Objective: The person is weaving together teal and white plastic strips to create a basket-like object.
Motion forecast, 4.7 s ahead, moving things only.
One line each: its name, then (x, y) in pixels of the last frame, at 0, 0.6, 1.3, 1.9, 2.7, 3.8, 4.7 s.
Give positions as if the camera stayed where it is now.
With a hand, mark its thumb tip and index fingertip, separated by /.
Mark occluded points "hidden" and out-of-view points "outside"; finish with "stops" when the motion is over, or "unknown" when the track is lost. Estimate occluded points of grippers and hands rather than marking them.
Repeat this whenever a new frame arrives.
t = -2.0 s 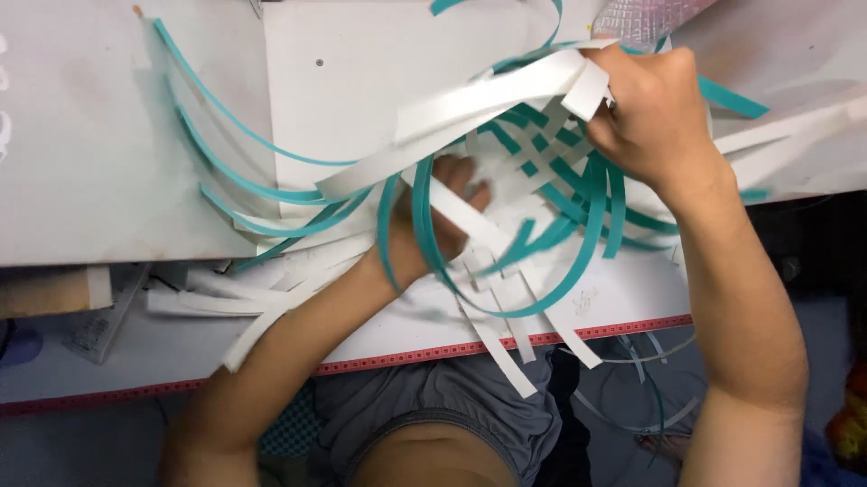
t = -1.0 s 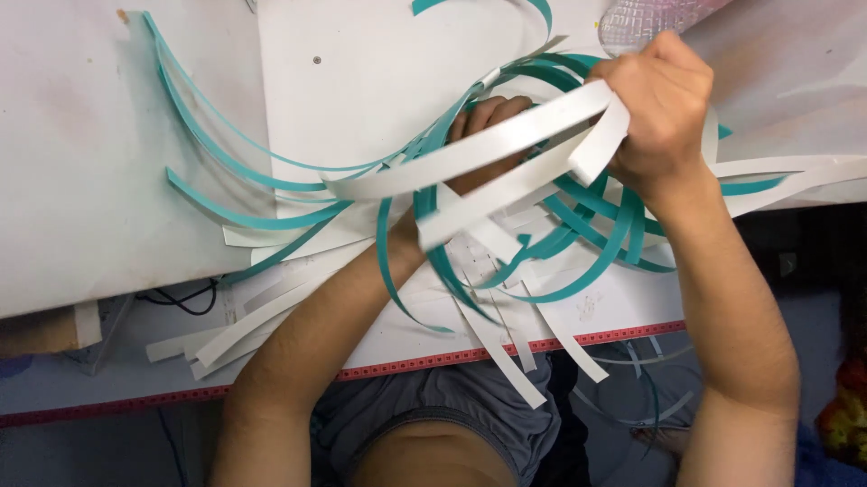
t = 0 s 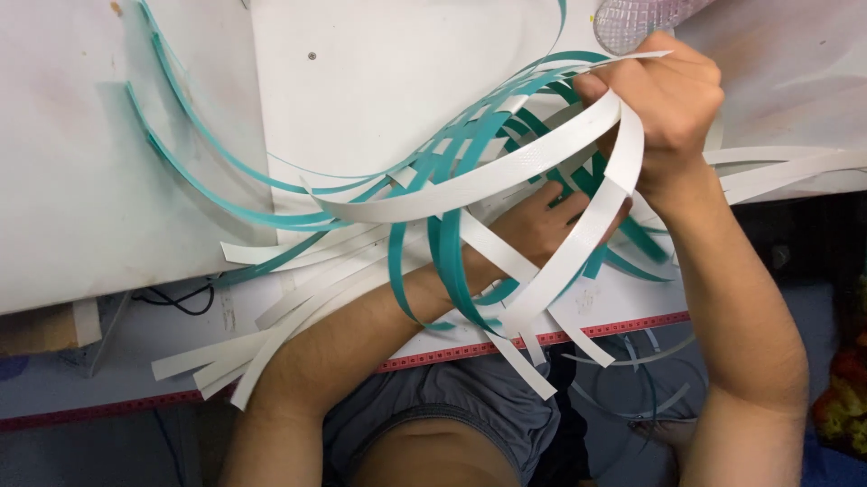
teal and white woven strip basket: (512, 169) (532, 171) (528, 169) (526, 165) (527, 166) (532, 157) (533, 161)
left hand: (601, 220)/(631, 203) (585, 189)/(625, 184) (598, 187)/(614, 173) (582, 179)/(613, 162) (596, 176)/(621, 158) (570, 174)/(622, 155) (576, 173)/(598, 178)
right hand: (589, 75)/(596, 96) (621, 122)/(639, 114) (617, 153)/(614, 146) (635, 142)/(650, 120) (768, 125)/(727, 79) (677, 171)/(706, 169) (599, 154)/(616, 175)

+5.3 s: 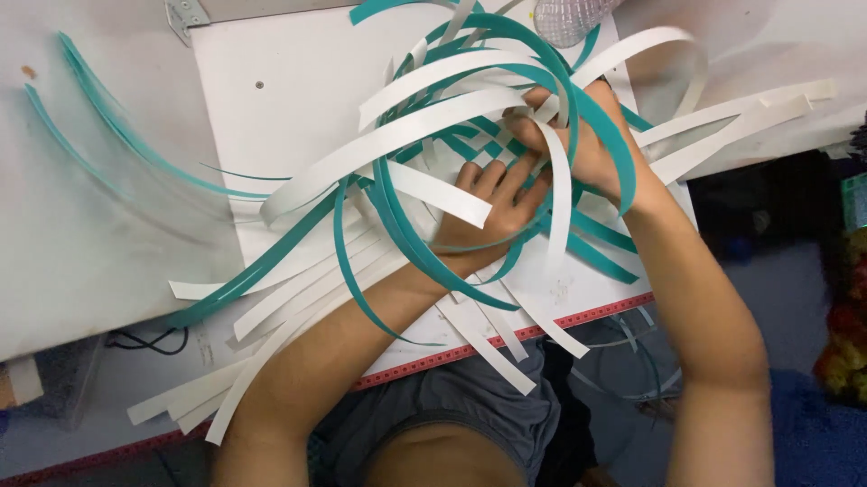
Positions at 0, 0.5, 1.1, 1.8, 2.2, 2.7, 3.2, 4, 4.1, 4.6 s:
teal and white woven strip basket: (467, 156) (459, 155) (442, 162) (427, 166) (425, 162) (414, 166) (409, 168) (407, 173) (408, 169) (395, 163)
left hand: (533, 186)/(542, 162) (531, 179)/(553, 167) (479, 152)/(499, 134) (539, 161)/(535, 162) (524, 148)/(528, 120) (527, 140)/(498, 140) (539, 149)/(501, 155) (518, 158)/(485, 143) (527, 148)/(493, 147) (487, 128)/(475, 140)
right hand: (514, 120)/(515, 125) (544, 105)/(547, 119) (538, 78)/(500, 101) (540, 155)/(500, 28) (533, 184)/(566, 112) (525, 206)/(541, 229) (541, 224)/(560, 247) (562, 250)/(577, 269) (555, 250)/(573, 258) (525, 211)/(539, 251)

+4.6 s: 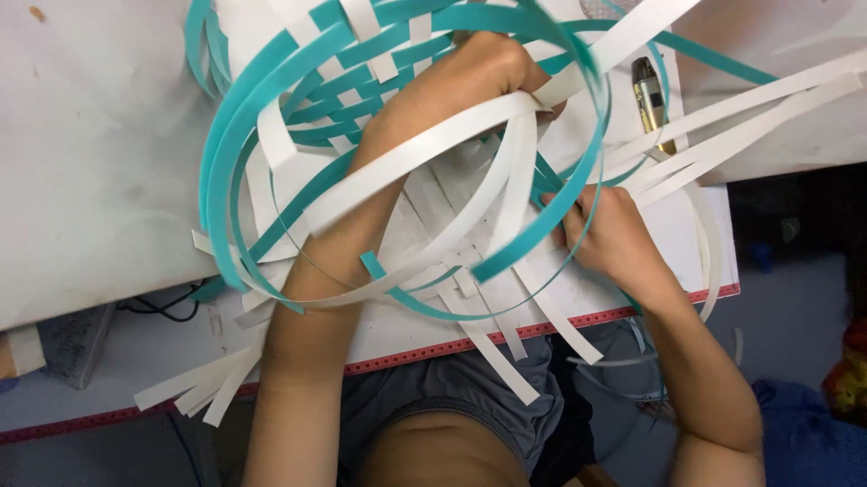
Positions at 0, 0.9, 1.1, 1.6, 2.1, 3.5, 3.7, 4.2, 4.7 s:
teal and white woven strip basket: (423, 142) (429, 143) (426, 144) (418, 155) (424, 163) (445, 150) stops
left hand: (524, 110)/(510, 122) (554, 123)/(541, 89) (552, 164)/(532, 138) (500, 199)/(475, 199) (486, 184)/(467, 197) (491, 204)/(483, 189) (489, 195)/(483, 186) (494, 183)/(487, 193) (508, 188)/(495, 211)
right hand: (555, 202)/(565, 246) (561, 215)/(562, 230) (560, 220)/(561, 224) (564, 222)/(562, 229) (560, 221)/(566, 241) (552, 211)/(566, 246) (551, 220)/(565, 249) (552, 236)/(557, 255) (564, 215)/(587, 222)

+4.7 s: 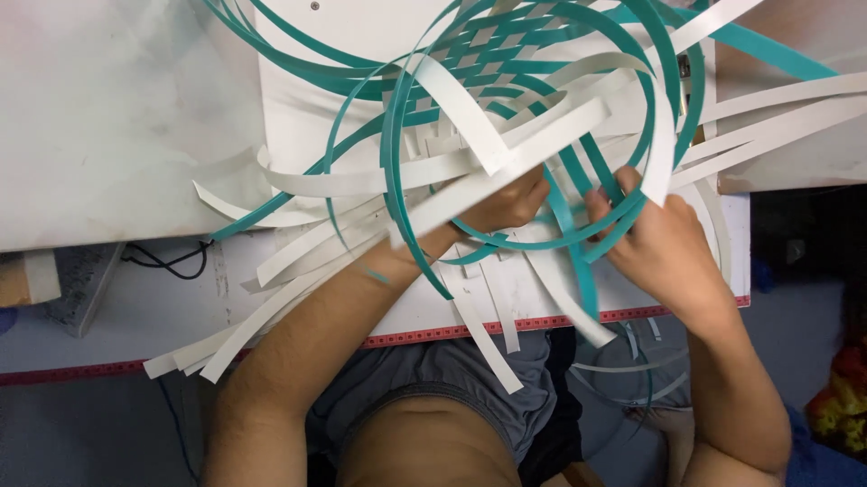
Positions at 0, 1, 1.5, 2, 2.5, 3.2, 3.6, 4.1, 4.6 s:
teal and white woven strip basket: (477, 129) (472, 122) (457, 127) (452, 125) (447, 126) (451, 124) stops
left hand: (533, 170)/(516, 193) (533, 161)/(525, 173) (530, 152)/(510, 143) (534, 133)/(507, 152) (508, 135)/(502, 152) (506, 141)/(497, 156) (513, 138)/(495, 157) (489, 149)/(483, 154) (475, 145)/(472, 124)
right hand: (589, 202)/(611, 212) (546, 153)/(557, 180) (536, 167)/(550, 203) (552, 161)/(551, 204) (549, 160)/(550, 215) (564, 160)/(563, 187) (557, 165)/(555, 195) stops

